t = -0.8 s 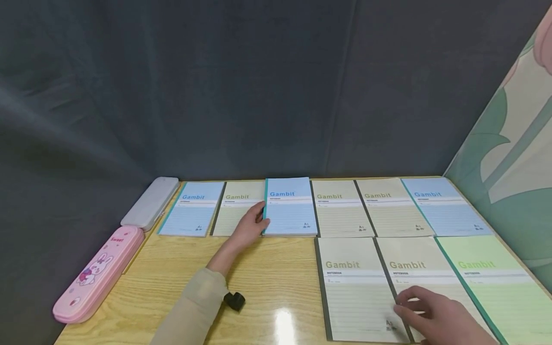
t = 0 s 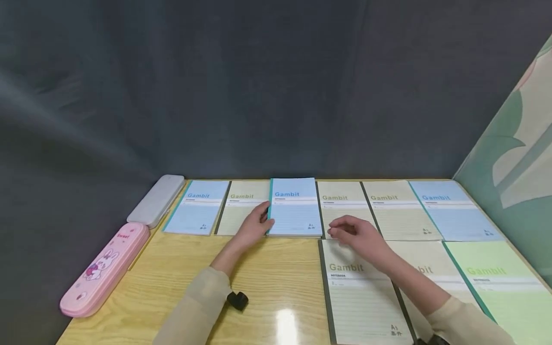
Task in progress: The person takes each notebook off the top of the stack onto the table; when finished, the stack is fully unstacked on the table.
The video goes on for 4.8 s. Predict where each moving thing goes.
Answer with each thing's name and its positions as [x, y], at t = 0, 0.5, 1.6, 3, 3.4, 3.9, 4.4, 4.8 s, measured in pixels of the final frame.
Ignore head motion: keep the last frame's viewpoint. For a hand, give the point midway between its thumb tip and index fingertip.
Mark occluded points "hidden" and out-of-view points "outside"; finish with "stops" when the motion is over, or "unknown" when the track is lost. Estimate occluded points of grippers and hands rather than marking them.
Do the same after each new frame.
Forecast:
blue Gambit notebook: [295, 206] [295, 206] [293, 206] [286, 209] [279, 217] [277, 229] [283, 252] [287, 268]
left hand: [277, 209] [278, 209] [278, 210] [270, 215] [264, 223] [263, 238] [267, 261] [270, 279]
right hand: [337, 230] [322, 207] stops

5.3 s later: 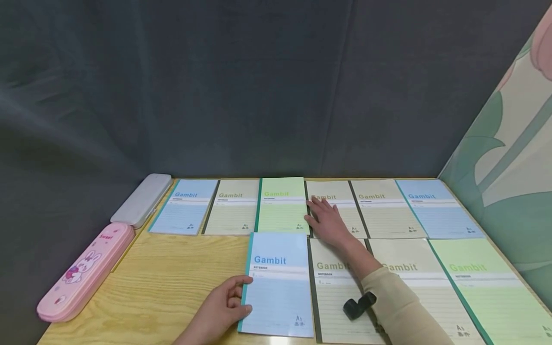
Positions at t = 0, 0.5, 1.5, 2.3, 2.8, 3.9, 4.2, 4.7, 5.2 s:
green Gambit notebook: [283, 205] [283, 205] [283, 205] [283, 205] [283, 205] [280, 204] [274, 205] [269, 211] [258, 222]
left hand: [259, 294] [261, 299] [260, 266] [261, 216] [267, 213] [265, 214] [259, 213] [251, 220] [241, 233]

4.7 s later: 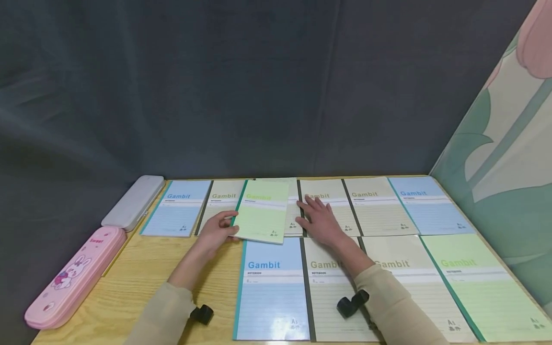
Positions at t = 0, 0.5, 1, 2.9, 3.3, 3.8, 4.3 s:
green Gambit notebook: [262, 211] [251, 222] [244, 236] [213, 278] [210, 279] stops
left hand: [245, 221] [234, 234] [227, 250] [191, 295] [188, 297] [185, 299] [185, 302]

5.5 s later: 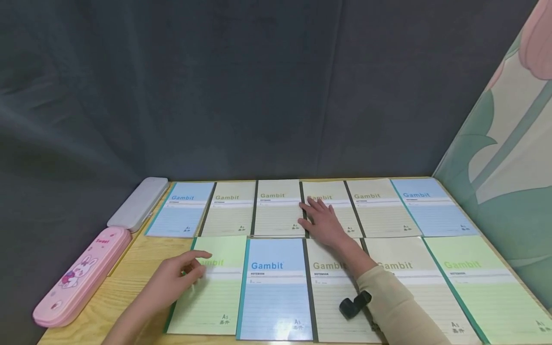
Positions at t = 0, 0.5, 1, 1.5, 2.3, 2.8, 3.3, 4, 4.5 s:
beige Gambit notebook: [279, 207] [279, 207] [279, 207] [279, 207] [279, 207] [278, 206] [278, 205] [268, 207] [249, 216]
left hand: [215, 263] [233, 246] [241, 243] [242, 241] [259, 222] [263, 216] [267, 218] [254, 217] [234, 227]

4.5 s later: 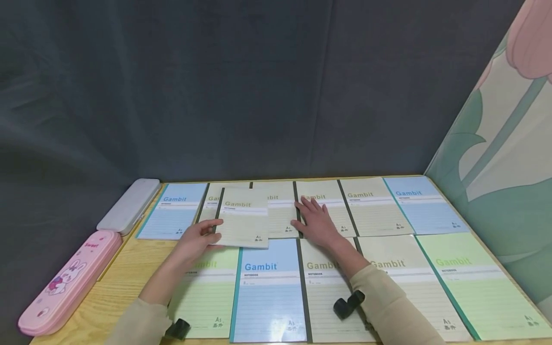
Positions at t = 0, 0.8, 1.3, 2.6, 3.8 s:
beige Gambit notebook: [242, 217] [216, 239] [198, 251] [156, 277] [139, 287]
left hand: [227, 228] [198, 255] [179, 269] [133, 303] [116, 313]

